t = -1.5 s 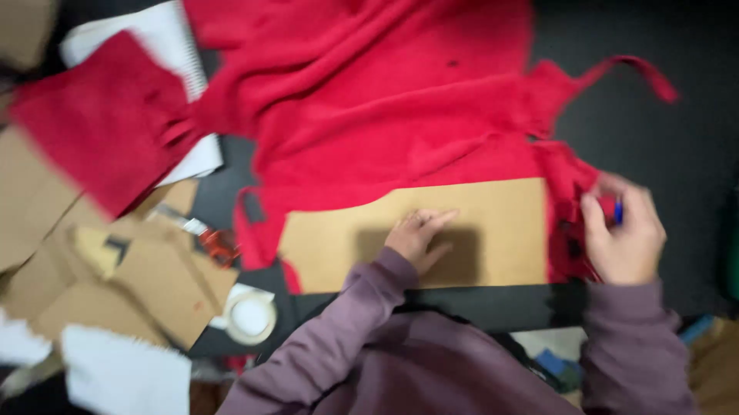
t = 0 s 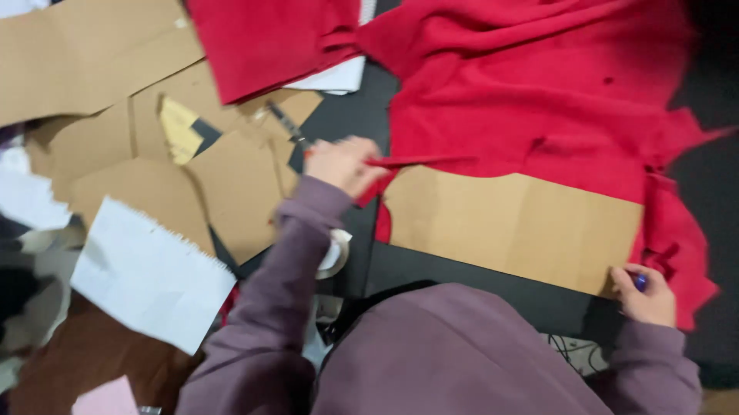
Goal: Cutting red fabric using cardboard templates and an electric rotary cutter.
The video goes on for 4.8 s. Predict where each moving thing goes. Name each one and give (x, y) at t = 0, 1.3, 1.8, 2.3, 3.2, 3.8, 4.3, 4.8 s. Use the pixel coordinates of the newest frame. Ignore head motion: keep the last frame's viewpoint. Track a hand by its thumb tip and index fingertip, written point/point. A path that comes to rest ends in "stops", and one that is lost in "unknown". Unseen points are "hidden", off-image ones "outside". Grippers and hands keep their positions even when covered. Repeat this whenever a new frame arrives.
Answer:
creased cardboard bodice template, shallow neckline: (508, 227) hidden hidden (687, 162) stops
cardboard bodice template, deep neckline: (83, 52) (83, 52) (97, 37) outside (487, 205) (553, 210) (539, 201) (516, 199)
blue pen: (639, 281) hidden hidden hidden (639, 244) (667, 251) (661, 251) (688, 232)
left hand: (385, 168)/(372, 155) (274, 174)/(271, 167) (115, 68)/(132, 81) outside/(67, 2) (441, 150)/(460, 138) (440, 179)/(434, 169) (431, 174)/(425, 170) (430, 176)/(415, 166)

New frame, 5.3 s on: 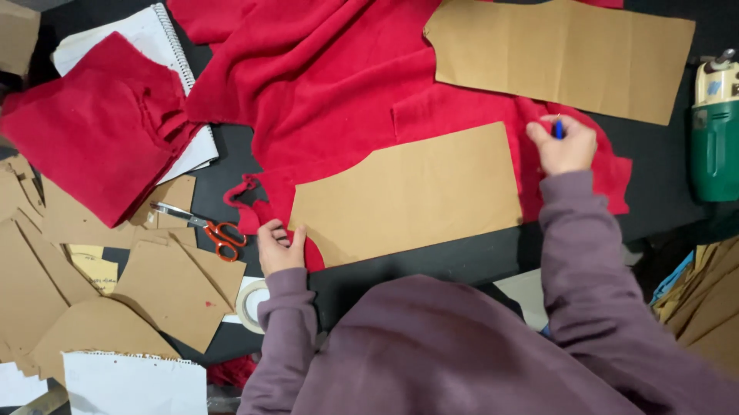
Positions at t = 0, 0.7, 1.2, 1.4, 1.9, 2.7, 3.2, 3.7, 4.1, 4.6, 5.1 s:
cardboard bodice template, deep neckline: (410, 196) (409, 169) (409, 163) (391, 175) (423, 163) (407, 193) (400, 192) (392, 191) stops
blue pen: (559, 129) (523, 151) (534, 144) (548, 140) (587, 129) (554, 184) (559, 184) (553, 169) (552, 171) (546, 158) (509, 124)
large red fleece fabric: (341, 86) (362, 48) (364, 55) (356, 63) (366, 60) (339, 96) stops
left hand: (302, 229)/(280, 223) (448, 199)/(457, 186) (483, 206)/(496, 159) (474, 200)/(475, 169) (471, 200)/(482, 169) (302, 230)/(289, 222) (299, 234)/(283, 214) (300, 224)/(287, 209) (299, 218)/(288, 204) (501, 191)/(505, 142) (491, 156)/(493, 116)
right hand: (528, 129)/(542, 121) (502, 140)/(512, 117) (515, 145)/(528, 123) (474, 182)/(474, 165) (567, 123)/(567, 114) (535, 168)/(537, 166) (538, 165)/(540, 162) (531, 168)/(534, 163) (526, 165)/(534, 160) (530, 158)/(536, 142) (515, 133)/(515, 122)

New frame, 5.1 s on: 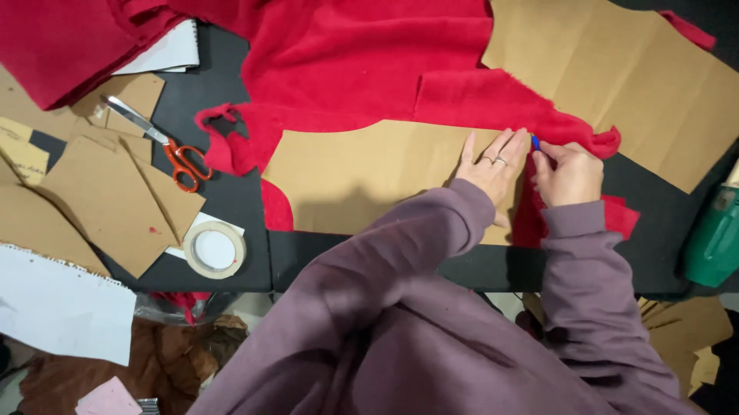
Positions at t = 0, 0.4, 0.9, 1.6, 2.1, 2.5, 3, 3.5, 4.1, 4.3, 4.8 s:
blue pen: (536, 144) (519, 235) (561, 157) (483, 127) (581, 132) (353, 119) (418, 109) (308, 143) (325, 164) (319, 190) (280, 149)
left hand: (506, 181)/(529, 139) (499, 223)/(527, 138) (452, 205)/(447, 148) (437, 217)/(431, 150) (433, 211)/(422, 153) (362, 200)/(319, 149) (357, 198)/(316, 150) (345, 214)/(305, 175) (382, 224)/(375, 200) (382, 224)/(382, 200) (372, 244)/(363, 200)
right hand: (537, 156)/(543, 143) (523, 247)/(524, 245) (529, 161)/(541, 137) (448, 128)/(449, 123) (546, 128)/(548, 126) (318, 131)/(318, 125) (383, 119)/(388, 117) (278, 170)/(274, 167) (293, 197)/(293, 188) (293, 222)/(300, 222) (262, 182)/(263, 170)

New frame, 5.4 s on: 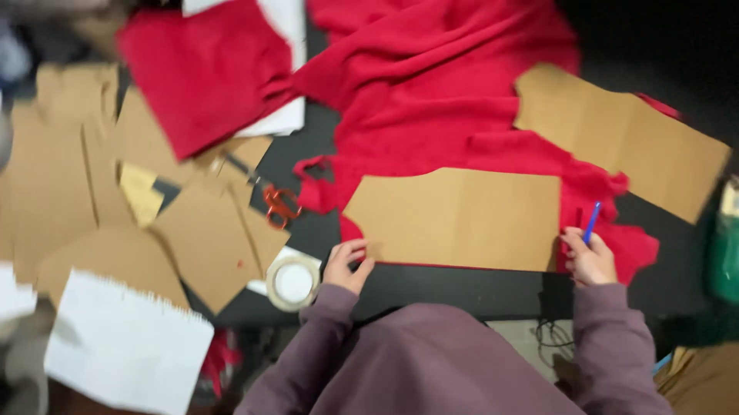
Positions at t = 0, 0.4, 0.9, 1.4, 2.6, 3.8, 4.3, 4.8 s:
cardboard bodice template, deep neckline: (456, 217) (456, 205) (596, 298) (635, 403) hidden hidden hidden hidden
blue pen: (591, 224) (559, 222) (615, 393) outside (666, 280) stops
green electric rotary cutter: (725, 244) (725, 244) (725, 244) (725, 244) outside (607, 319) (598, 305) (601, 285)
left hand: (370, 263)/(365, 244) (354, 243)/(336, 230) (458, 270)/(462, 255) (577, 356)/(582, 328) (533, 148)/(516, 138) (549, 278)/(555, 267) (553, 279)/(557, 272) (555, 277)/(560, 271)
right hand: (570, 237)/(569, 232) (540, 234)/(550, 230) (619, 391)/(617, 391) outside (704, 253)/outside (571, 335)/(582, 316) (574, 319)/(586, 312) (571, 295)/(584, 292)

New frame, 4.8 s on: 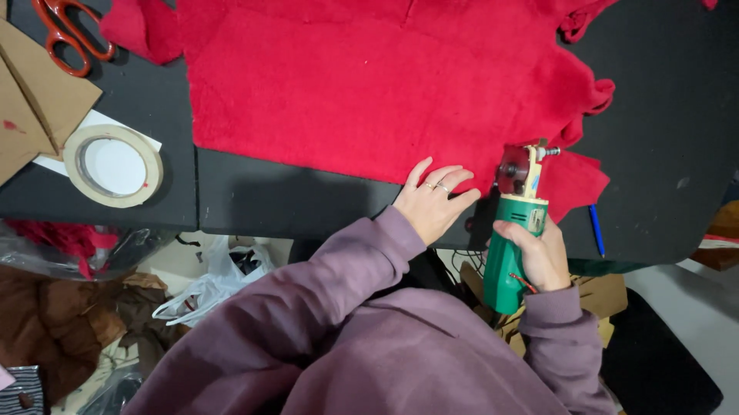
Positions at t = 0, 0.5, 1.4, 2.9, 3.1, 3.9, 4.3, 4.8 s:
green electric rotary cutter: (517, 225) (527, 185) (554, 113) (601, 34) (589, 29) (543, 9) outside outside
left hand: (468, 198)/(477, 191) (467, 195)/(475, 188) (460, 195)/(474, 181) (506, 101)/(513, 76) (506, 101)/(514, 76) (501, 102)/(509, 74) (501, 97)/(506, 73) (498, 92)/(500, 72)
right hand: (478, 226)/(497, 224) (489, 189)/(506, 193) (545, 116)/(537, 112) (619, 76)/(590, 47) (609, 73)/(576, 36) (562, 54)/(531, 17) (540, 43)/(513, 11) (513, 28)/outside

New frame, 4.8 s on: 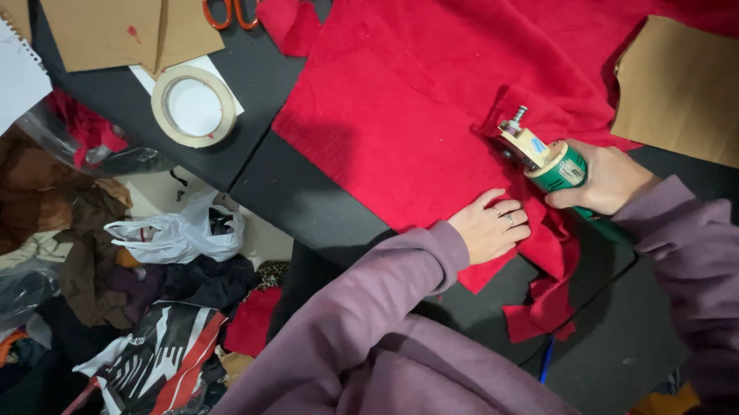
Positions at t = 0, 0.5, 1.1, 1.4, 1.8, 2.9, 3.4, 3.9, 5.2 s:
green electric rotary cutter: (554, 166) (536, 141) (520, 110) (538, 97) (524, 95) (454, 59) (435, 40) (389, 9) (494, 308)
large red fleece fabric: (450, 98) (450, 98) (450, 98) (450, 98) (450, 98) (450, 98) (450, 98) (450, 98) (496, 44)
left hand: (514, 239)/(525, 227) (514, 232)/(516, 222) (507, 227)/(520, 217) (462, 170)/(471, 153) (445, 148)/(460, 121) (442, 137)/(446, 131) (446, 140)/(451, 124) (440, 141)/(449, 120) (463, 103)/(459, 111)
right hand: (555, 204)/(548, 164) (535, 181)/(529, 141) (525, 151)/(514, 107) (561, 135)/(543, 94) (542, 129)/(527, 91) (461, 99)/(458, 68) (440, 76)/(443, 51) (389, 48)/(388, 20) (478, 345)/(484, 293)

